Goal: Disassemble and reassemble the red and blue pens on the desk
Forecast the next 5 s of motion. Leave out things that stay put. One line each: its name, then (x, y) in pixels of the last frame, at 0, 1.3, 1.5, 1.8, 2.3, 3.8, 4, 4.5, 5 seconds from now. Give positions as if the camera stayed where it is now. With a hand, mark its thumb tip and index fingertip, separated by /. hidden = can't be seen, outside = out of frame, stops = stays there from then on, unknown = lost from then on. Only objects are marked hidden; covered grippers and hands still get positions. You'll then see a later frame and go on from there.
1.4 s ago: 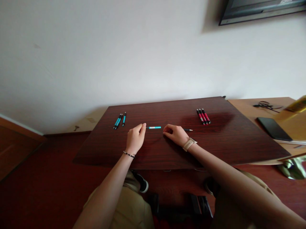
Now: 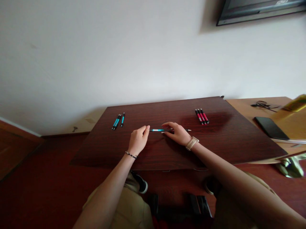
blue pen barrel: (156, 130) (170, 132) (172, 128) (176, 128) (178, 131) (170, 130) stops
left hand: (149, 128)/(147, 136) (167, 130)/(166, 131) (168, 130)/(167, 128) (171, 134)/(169, 129) (174, 137)/(172, 133) (162, 127)/(162, 134) (163, 129)/(160, 135) (149, 130)/(150, 132) (140, 132)/(139, 133)
right hand: (165, 133)/(162, 128) (176, 135)/(175, 134) (177, 132)/(175, 132) (182, 127)/(179, 126) (183, 128)/(181, 128) (177, 130)/(175, 129) stops

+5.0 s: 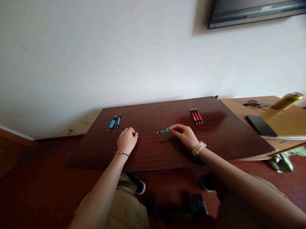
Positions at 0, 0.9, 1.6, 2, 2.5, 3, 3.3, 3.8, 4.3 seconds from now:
blue pen barrel: (164, 131) (166, 129) (171, 128) (171, 128) (168, 129) (158, 126) (146, 126) (150, 131) (152, 133)
left hand: (136, 133)/(135, 134) (144, 135)/(146, 131) (159, 132)/(160, 131) (160, 131)/(160, 130) (162, 131)/(165, 128) (152, 127)/(154, 126) (143, 130)/(144, 130) (149, 137)/(150, 134) (154, 137)/(154, 126)
right hand: (170, 131)/(169, 129) (173, 129)/(172, 127) (176, 128)/(175, 126) (176, 128)/(174, 126) (173, 130)/(173, 128) (172, 131)/(171, 128) (172, 134)/(171, 128) (170, 136)/(168, 131) (169, 137)/(167, 132)

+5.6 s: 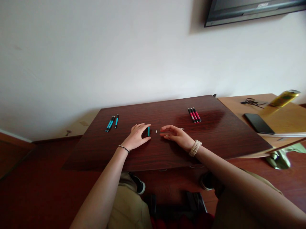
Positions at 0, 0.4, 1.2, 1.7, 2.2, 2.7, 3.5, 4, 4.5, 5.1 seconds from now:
small silver pen button cap: (133, 133) (133, 133) (133, 133) (133, 133) (133, 133) hidden hidden hidden hidden (140, 133)
left hand: (150, 137)/(151, 126) (157, 136)/(159, 129) (162, 135)/(162, 136) (160, 134)/(161, 135) (159, 135)/(162, 134) (152, 132)/(152, 131) (152, 132)/(154, 130) (153, 133)/(154, 130) (134, 134)/(137, 129) (140, 133)/(140, 133)
right hand: (165, 138)/(163, 130) (165, 138)/(164, 128) (163, 137)/(161, 126) (162, 136)/(161, 136) (162, 134)/(162, 136) (166, 133)/(165, 134) stops

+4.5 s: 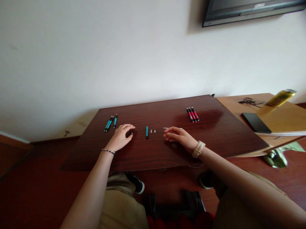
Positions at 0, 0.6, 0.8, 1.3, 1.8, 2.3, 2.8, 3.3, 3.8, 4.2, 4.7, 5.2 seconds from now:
black pen grip section: (176, 128) (176, 128) (176, 128) (176, 128) (176, 128) (175, 129) (174, 129) (184, 128) (180, 129) (176, 129) hidden hidden
thin white ink refill: (166, 128) (166, 128) (166, 128) (166, 128) (166, 128) (169, 129) (167, 130) (159, 130) (164, 130) (163, 130) (157, 130) (160, 130)
left hand: (132, 134)/(136, 129) (138, 133)/(139, 132) (143, 132)/(144, 132) (144, 133)/(145, 131) (144, 133)/(145, 129) (157, 132)/(159, 130) (160, 130)/(160, 131) (151, 132)/(151, 133) (156, 131)/(157, 133) (154, 131)/(155, 133) (155, 136)/(154, 139) (161, 136)/(159, 139)
right hand: (167, 134)/(165, 133) (166, 134)/(165, 134) (166, 134)/(165, 133) (166, 134)/(165, 133) (177, 126)/(175, 124) (176, 129)/(174, 129) (176, 129)/(173, 129) (184, 129)/(183, 128) (173, 130)/(171, 129) (176, 129)/(175, 130) (179, 132)/(178, 133) (172, 134)/(170, 135)

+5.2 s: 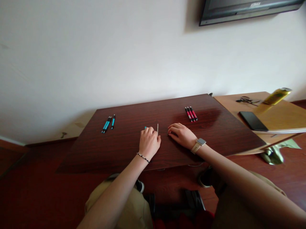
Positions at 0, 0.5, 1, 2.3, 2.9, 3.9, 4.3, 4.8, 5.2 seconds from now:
black pen grip section: hidden hidden hidden (181, 129) (181, 129) (181, 129) (180, 129) (180, 128) (171, 131)
small pen spring: hidden hidden (166, 133) (158, 131) hidden (159, 130) hidden hidden hidden
left hand: (159, 136)/(157, 139) (159, 135)/(157, 138) (166, 148)/(164, 151) (170, 153)/(167, 155) (160, 136)/(161, 129) (159, 135)/(156, 126) (159, 137)/(159, 131) (157, 135)/(158, 130) (162, 135)/(163, 131)
right hand: (170, 134)/(169, 135) (169, 131)/(166, 132) (168, 136)/(165, 130) (162, 131)/(158, 127) (172, 190)/(162, 187) unknown

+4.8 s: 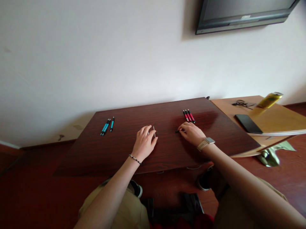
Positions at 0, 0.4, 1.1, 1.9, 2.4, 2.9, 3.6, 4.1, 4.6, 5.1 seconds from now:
black pen grip section: (178, 131) (169, 133) (163, 132) (163, 132) (162, 134) (157, 130) stops
left hand: (156, 137)/(157, 132) (161, 137)/(162, 134) (159, 134)/(159, 135) (160, 134)/(160, 135) (162, 136)/(161, 136) (156, 132)/(155, 139) (156, 133)/(154, 139) (155, 132)/(154, 138) (155, 132)/(153, 139) (156, 134)/(156, 139)
right hand: (181, 130)/(179, 131) (172, 133)/(170, 133) (168, 130)/(169, 131) (168, 131)/(168, 132) (167, 132)/(167, 133) (173, 127)/(173, 127) (168, 130)/(165, 131) (168, 131)/(165, 130) (161, 136)/(157, 124) (158, 139)/(154, 126)

